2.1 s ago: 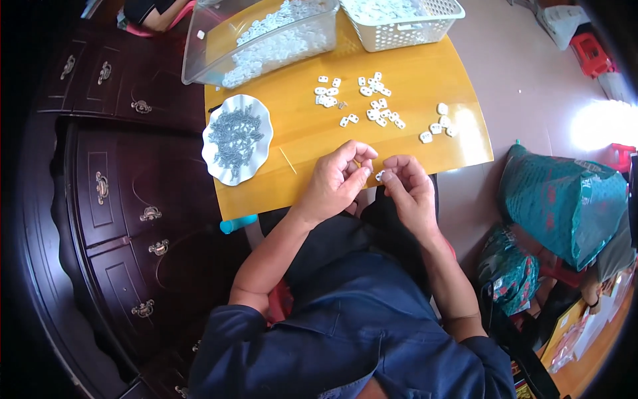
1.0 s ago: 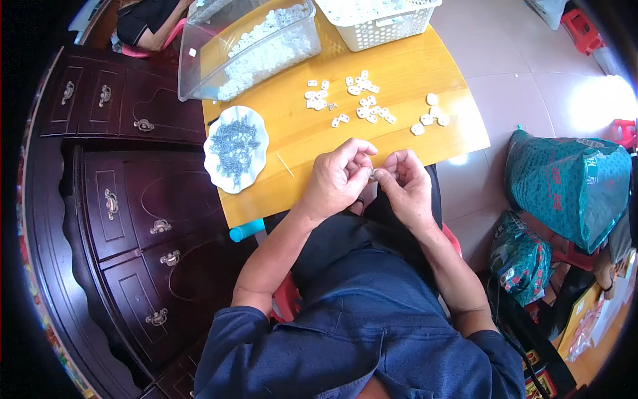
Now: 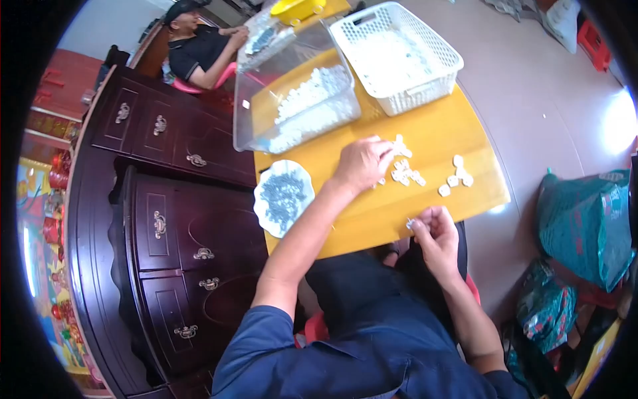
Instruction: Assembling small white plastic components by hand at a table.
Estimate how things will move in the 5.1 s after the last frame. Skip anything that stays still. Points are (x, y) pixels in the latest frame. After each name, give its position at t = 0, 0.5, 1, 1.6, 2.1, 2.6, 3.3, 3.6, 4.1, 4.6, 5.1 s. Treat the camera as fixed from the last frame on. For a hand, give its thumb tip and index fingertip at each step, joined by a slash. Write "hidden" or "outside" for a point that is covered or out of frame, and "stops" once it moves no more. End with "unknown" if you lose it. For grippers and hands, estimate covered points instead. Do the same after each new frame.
small white two-hole plastic insert: (411, 224) (427, 216) (425, 213) (422, 215) (420, 217) (411, 222) (401, 232) stops
rounded white plastic housing: hidden (426, 249) hidden hidden hidden (393, 219) (397, 220) (398, 221) stops
left hand: (392, 153)/(390, 150) (423, 251)/(426, 244) (429, 251)/(432, 246) (423, 250)/(429, 247) (425, 256)/(429, 250) (389, 222)/(393, 213) (394, 220)/(399, 213) stops
right hand: (416, 221)/(420, 218) (432, 215)/(437, 211) (432, 213)/(439, 207) (429, 215)/(435, 207) (427, 216)/(434, 209) (417, 221)/(422, 210) (406, 230)/(410, 220) stops

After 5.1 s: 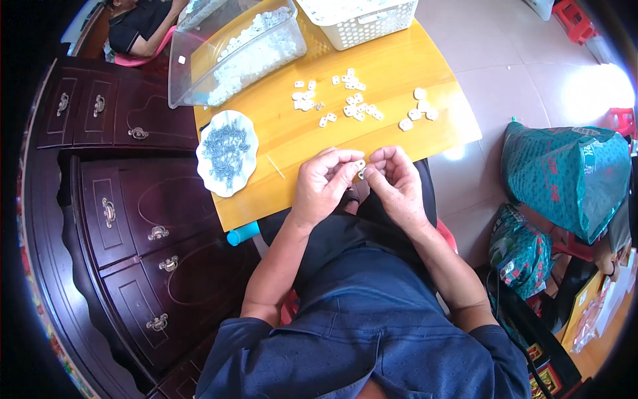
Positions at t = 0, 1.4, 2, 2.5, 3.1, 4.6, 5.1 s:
small white two-hole plastic insert: (362, 175) (373, 166) (369, 160) (370, 158) (385, 151) (379, 161) (383, 157)
rounded white plastic housing: (360, 165) (372, 160) (370, 158) (371, 156) (385, 149) (379, 159) (383, 156)
left hand: (355, 164)/(360, 155) (372, 173)/(378, 154) unknown
right hand: (367, 169)/(371, 159) (384, 154)/(384, 148) (381, 154)/(382, 148) (379, 154)/(382, 146) (404, 143)/(393, 150) (393, 155)/(383, 161) (396, 154)/(388, 159)

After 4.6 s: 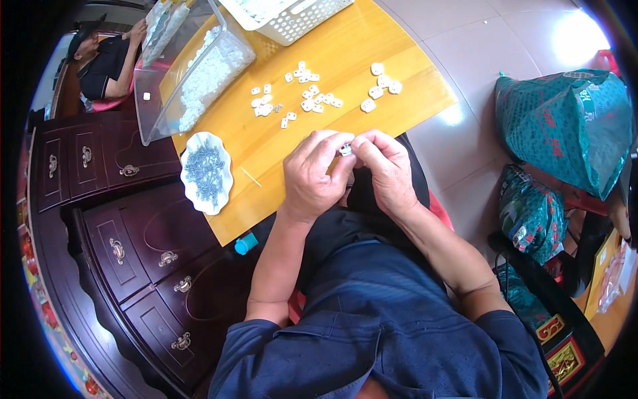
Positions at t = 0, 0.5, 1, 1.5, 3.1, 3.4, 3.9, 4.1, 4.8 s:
small white two-hole plastic insert: (346, 151) (350, 146) (353, 146) hidden (376, 120) stops
rounded white plastic housing: (345, 150) (349, 145) (352, 146) hidden (376, 120) stops
left hand: (350, 153)/(349, 139) (353, 147)/(353, 136) (352, 150)/(352, 133) (277, 113)/(274, 106) (287, 115)/(281, 117) (286, 118)/(281, 119) (284, 123)/(280, 121) (282, 130)/(281, 130) (293, 158)/(292, 157)
right hand: (358, 142)/(349, 150) (362, 140)/(355, 147) (361, 140)/(355, 147) (386, 114)/(394, 115) (294, 106)/(296, 119) (294, 108)/(296, 121) (295, 111)/(294, 122) (292, 122)/(296, 131) (305, 98)/(307, 96)

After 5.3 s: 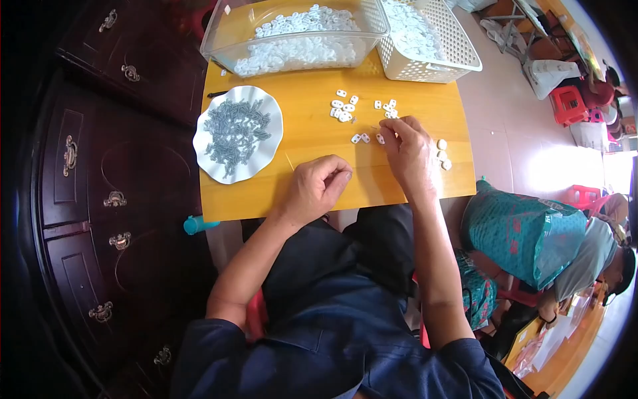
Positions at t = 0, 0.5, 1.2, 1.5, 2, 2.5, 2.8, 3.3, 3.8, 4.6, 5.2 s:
small white two-hole plastic insert: hidden hidden hidden hidden (383, 170) (374, 179) (372, 180) (371, 182) (376, 175) (366, 180) (366, 184)
tiny metal spring: hidden hidden (350, 175) (350, 173) (361, 170) (369, 173) (370, 176) (371, 178) (372, 170) hidden hidden
left hand: (347, 173)/(347, 172) (345, 176)/(343, 176) (346, 175)/(345, 175) (347, 176)/(345, 175) (356, 173)/(354, 173) (364, 171)/(365, 173) (368, 172)/(366, 174) (366, 175)/(364, 177) (352, 147)/(353, 143) (326, 109)/(330, 102) (334, 107)/(332, 105)
right hand: (384, 132)/(384, 127) (394, 142)/(397, 135) (402, 147)/(407, 145) (402, 149)/(409, 149) (384, 172)/(386, 167) (380, 179)/(376, 171) (379, 179)/(382, 175) (376, 182)/(381, 178) (378, 175)/(383, 173) (372, 179)/(376, 179) (370, 182)/(374, 181)

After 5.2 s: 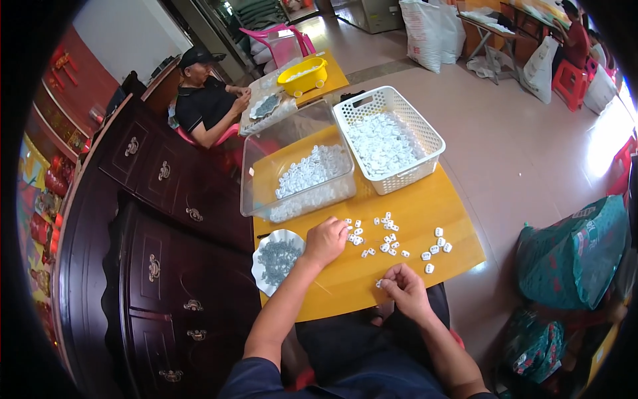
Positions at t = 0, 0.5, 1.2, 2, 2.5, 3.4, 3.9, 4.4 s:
small white two-hole plastic insert: (380, 283) (394, 269) (403, 268) (392, 277) (385, 282) (381, 284) stops
rounded white plastic housing: (348, 228) (371, 282) (372, 283) (373, 285) (370, 280) stops
tiny metal spring: hidden hidden hidden (392, 272) (383, 278) (379, 280) stops
left hand: (347, 230)/(346, 228) (366, 279)/(366, 277) (406, 306)/(408, 301) (373, 288)/(376, 277) (371, 285)/(371, 274) (366, 280)/(372, 270) stops
right hand: (383, 281)/(386, 280) (397, 268)/(400, 265) (406, 267)/(408, 262) (398, 275)/(399, 269) (390, 279)/(391, 273) (386, 282)/(387, 276) stops

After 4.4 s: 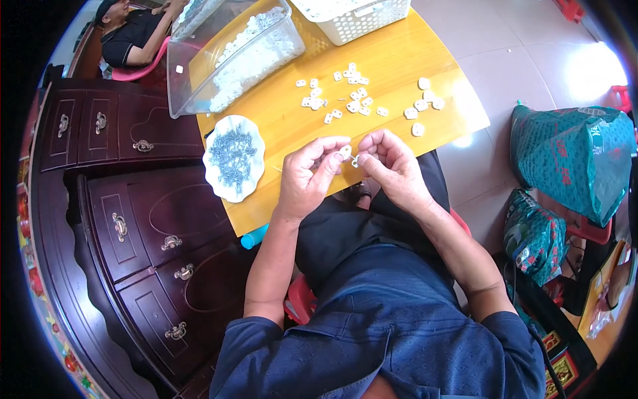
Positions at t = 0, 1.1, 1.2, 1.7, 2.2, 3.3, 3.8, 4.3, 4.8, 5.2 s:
small white two-hole plastic insert: (356, 162) (359, 157) (359, 156) (360, 158) (362, 159) (435, 124) (433, 124) stops
rounded white plastic housing: (345, 152) (356, 152) (356, 152) (358, 155) (361, 155) (435, 124) (433, 124) stops
small white two-hole plastic insert: (337, 114) (337, 114) (337, 114) (337, 114) (337, 114) (337, 114) hidden hidden hidden (376, 162)
left hand: (340, 154)/(345, 143) (360, 165)/(360, 143) (362, 166)/(362, 142) (365, 161)/(366, 142) (369, 163)/(365, 143) (336, 137)/(333, 122) (339, 127)/(336, 123) (335, 114)/(330, 118) (364, 163)/(364, 157) (369, 163)/(367, 156)
right hand: (360, 157)/(360, 148) (364, 154)/(365, 146) (367, 153)/(368, 145) (371, 148)/(371, 141) (372, 147)/(374, 142) (442, 120)/(442, 117) (429, 126)/(435, 123) (437, 120)/(443, 116) (376, 153)/(369, 156) (381, 160)/(379, 157)

